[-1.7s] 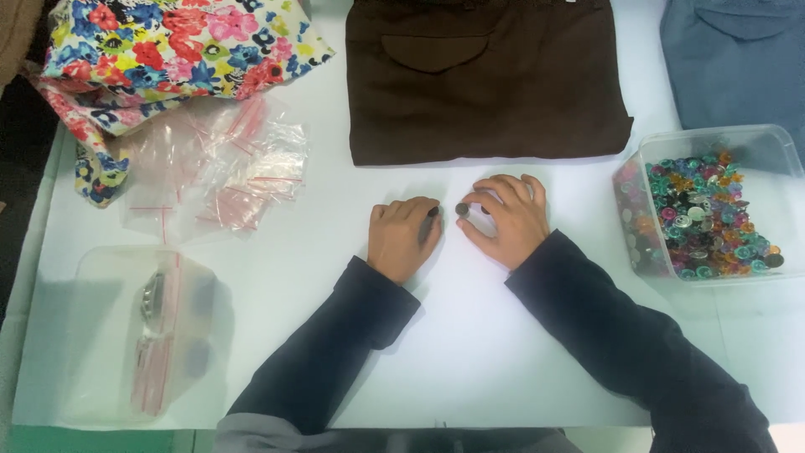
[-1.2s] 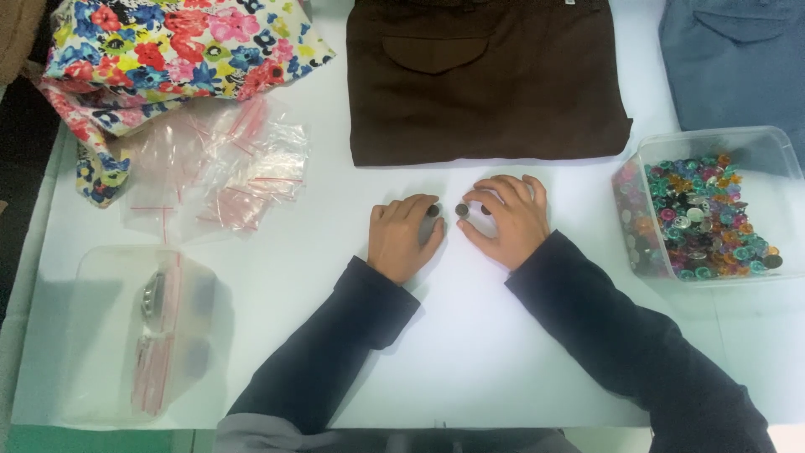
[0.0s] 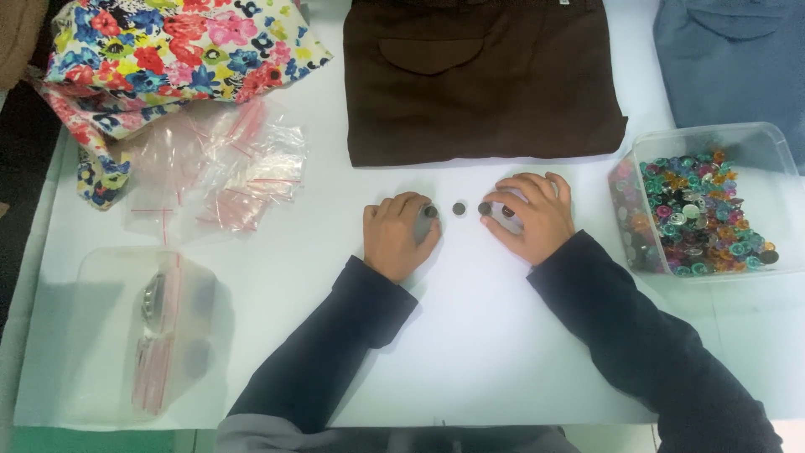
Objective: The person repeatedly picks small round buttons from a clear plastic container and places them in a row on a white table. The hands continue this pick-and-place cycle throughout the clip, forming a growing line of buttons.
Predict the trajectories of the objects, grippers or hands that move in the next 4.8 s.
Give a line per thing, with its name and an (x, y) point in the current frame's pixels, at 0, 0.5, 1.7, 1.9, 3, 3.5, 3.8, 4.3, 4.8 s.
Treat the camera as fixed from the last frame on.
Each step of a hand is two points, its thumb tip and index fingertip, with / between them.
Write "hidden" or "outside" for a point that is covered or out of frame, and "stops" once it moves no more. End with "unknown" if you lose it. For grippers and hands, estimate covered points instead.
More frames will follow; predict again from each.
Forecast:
left hand: (436, 221)/(427, 205) (436, 222)/(427, 206) (623, 263)/(633, 246) (685, 240)/(692, 218) (648, 210)/(661, 190) (654, 201)/(673, 192) (662, 209)/(670, 203) (700, 208)/(708, 196) (704, 199)/(723, 193)
right hand: (484, 219)/(485, 200) (506, 216)/(506, 201) (780, 203)/(775, 193) (759, 196)/(753, 177) (696, 222)/(699, 190) (709, 210)/(719, 180) (682, 226)/(688, 211) (701, 205)/(710, 204) (704, 200)/(707, 199)

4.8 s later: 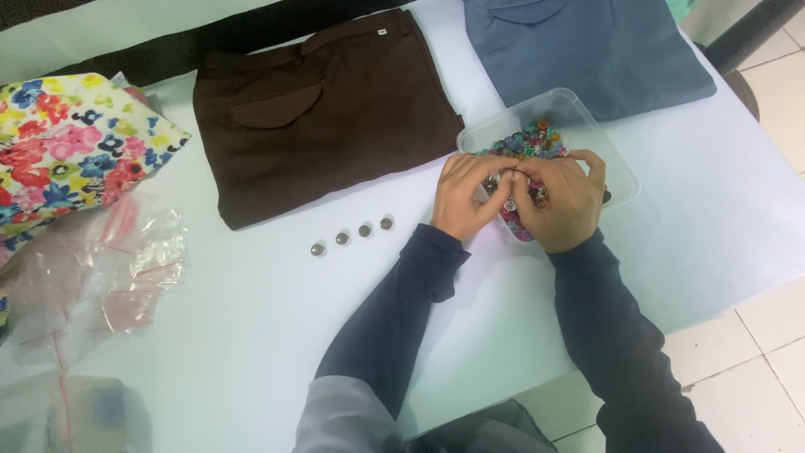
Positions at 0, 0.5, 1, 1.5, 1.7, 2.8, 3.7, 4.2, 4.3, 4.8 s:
dark round metal button: (513, 169) (410, 231) (283, 254) (292, 251) stops
left hand: (509, 172)/(517, 163) (411, 235)/(412, 225) (290, 255)/(282, 248) (297, 259)/(292, 248) (298, 260)/(293, 247) (296, 260)/(294, 249) (298, 261)/(292, 248) (301, 263)/(293, 248) (300, 263)/(290, 247) (373, 301)/(370, 292)
right hand: (519, 170)/(520, 169) (414, 247)/(410, 236) (337, 250)/(324, 227) (313, 253)/(313, 237) (316, 252)/(318, 239) (326, 248)/(326, 229) (334, 241)/(337, 231) (335, 243)/(336, 228) (334, 243)/(332, 224) (382, 287)/(379, 279)

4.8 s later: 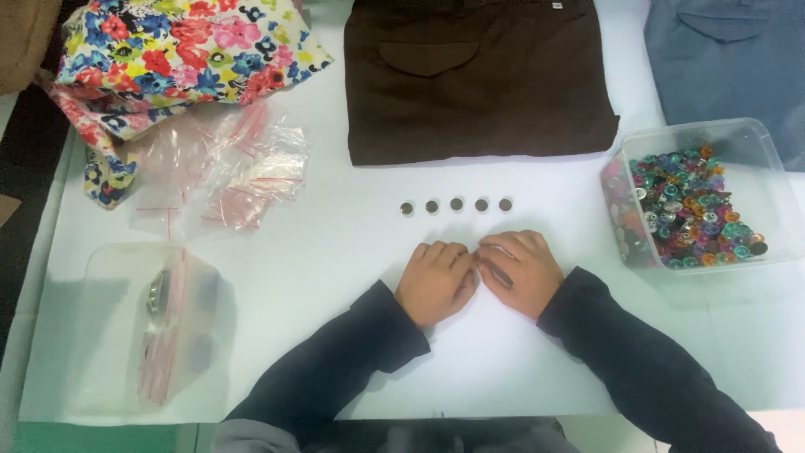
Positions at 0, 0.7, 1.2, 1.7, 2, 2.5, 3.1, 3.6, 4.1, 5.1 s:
dark round metal button: hidden hidden hidden hidden hidden hidden hidden (685, 187) (689, 193) (522, 261)
left hand: (470, 279)/(469, 269) (628, 273)/(643, 231) (659, 240)/(661, 199) (663, 215)/(657, 217) (695, 213)/(694, 190) (685, 207)/(681, 185) (695, 225)/(675, 211) (678, 212)/(675, 199) (691, 204)/(694, 184) (529, 270)/(514, 263)
right hand: (481, 268)/(480, 259) (710, 184)/(692, 184) (683, 208)/(667, 193) (706, 212)/(677, 182) (716, 208)/(694, 165) (711, 186)/(704, 162) (717, 175)/(719, 157) (691, 199)/(691, 170) (698, 190)/(704, 158) (527, 260)/(523, 251)

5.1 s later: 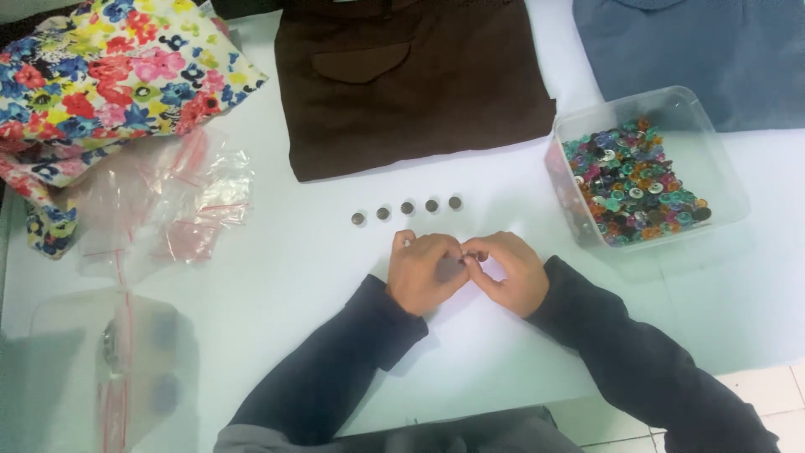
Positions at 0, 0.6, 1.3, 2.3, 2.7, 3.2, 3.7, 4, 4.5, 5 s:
dark round metal button: (464, 258) (460, 230) (466, 226) stops
left hand: (473, 266)/(457, 261) (459, 240)/(452, 227) (462, 242)/(453, 224) (613, 214)/(605, 185) (603, 191)/(601, 175) (599, 192)/(598, 181) (601, 183)/(603, 171) (601, 179)/(608, 154) (613, 190)/(621, 132) (626, 167)/(628, 148)
right hand: (467, 257)/(460, 249) (468, 228)/(469, 207) (479, 226)/(479, 210) (616, 174)/(612, 157) (634, 167)/(616, 151) (644, 176)/(624, 145) (648, 167)/(633, 140) (649, 171)/(632, 141) (638, 160)/(643, 130) (628, 155)/(650, 122)

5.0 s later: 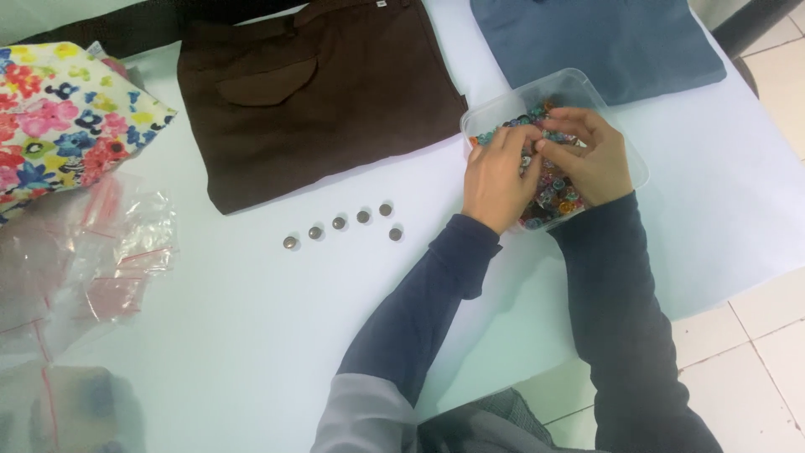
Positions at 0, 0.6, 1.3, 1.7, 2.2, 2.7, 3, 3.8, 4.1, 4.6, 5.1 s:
dark round metal button: (535, 145) (430, 222) (381, 248) (383, 243) stops
left hand: (539, 155)/(536, 136) (433, 228)/(428, 218) (383, 257)/(377, 246) (384, 254)/(379, 239) (382, 250)/(379, 234) (386, 249)/(380, 242) (387, 249)/(378, 242) (390, 262)/(377, 257) (397, 272)/(391, 267) (543, 199)/(527, 166) (529, 191)/(508, 145)
right hand: (537, 144)/(551, 109) (430, 220)/(428, 219) (403, 250)/(402, 227) (405, 248)/(402, 231) (405, 248)/(403, 231) (407, 246)/(404, 230) (408, 246)/(405, 229) (410, 246)/(404, 216) (417, 240)/(412, 219) (540, 164)/(542, 133) (537, 172)/(517, 130)

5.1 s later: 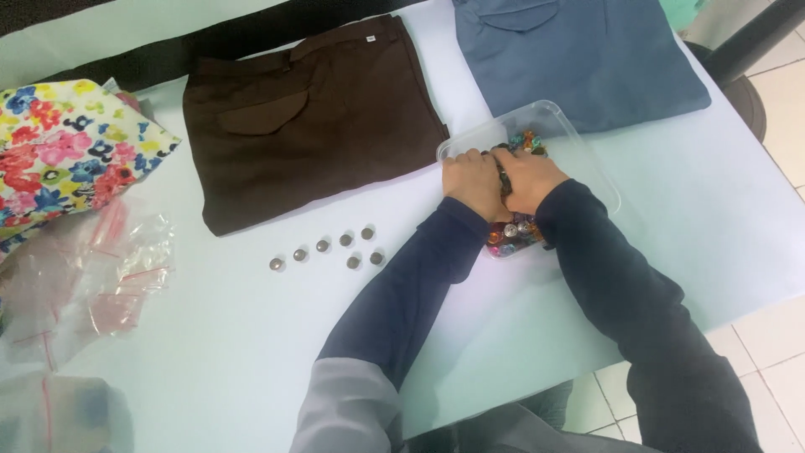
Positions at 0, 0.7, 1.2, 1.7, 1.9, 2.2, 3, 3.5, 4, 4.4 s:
small round button: hidden hidden hidden hidden hidden hidden hidden (522, 140) (506, 152) (464, 195)
left hand: (504, 212)/(484, 167) (484, 181)/(486, 168) (493, 172)/(492, 161) (495, 170)/(493, 163) (500, 169)/(494, 162) (501, 174)/(501, 168) (495, 180)/(492, 170) (502, 176)/(520, 113) (504, 162)/(506, 146) (458, 205)/(459, 199)
right hand: (511, 194)/(493, 153) (510, 178)/(500, 154) (516, 156)/(506, 145) (517, 168)/(505, 151) (515, 163)/(502, 149) (512, 167)/(502, 153) (495, 171)/(500, 167) (518, 141)/(521, 152) (512, 149)/(517, 152) (472, 195)/(479, 192)

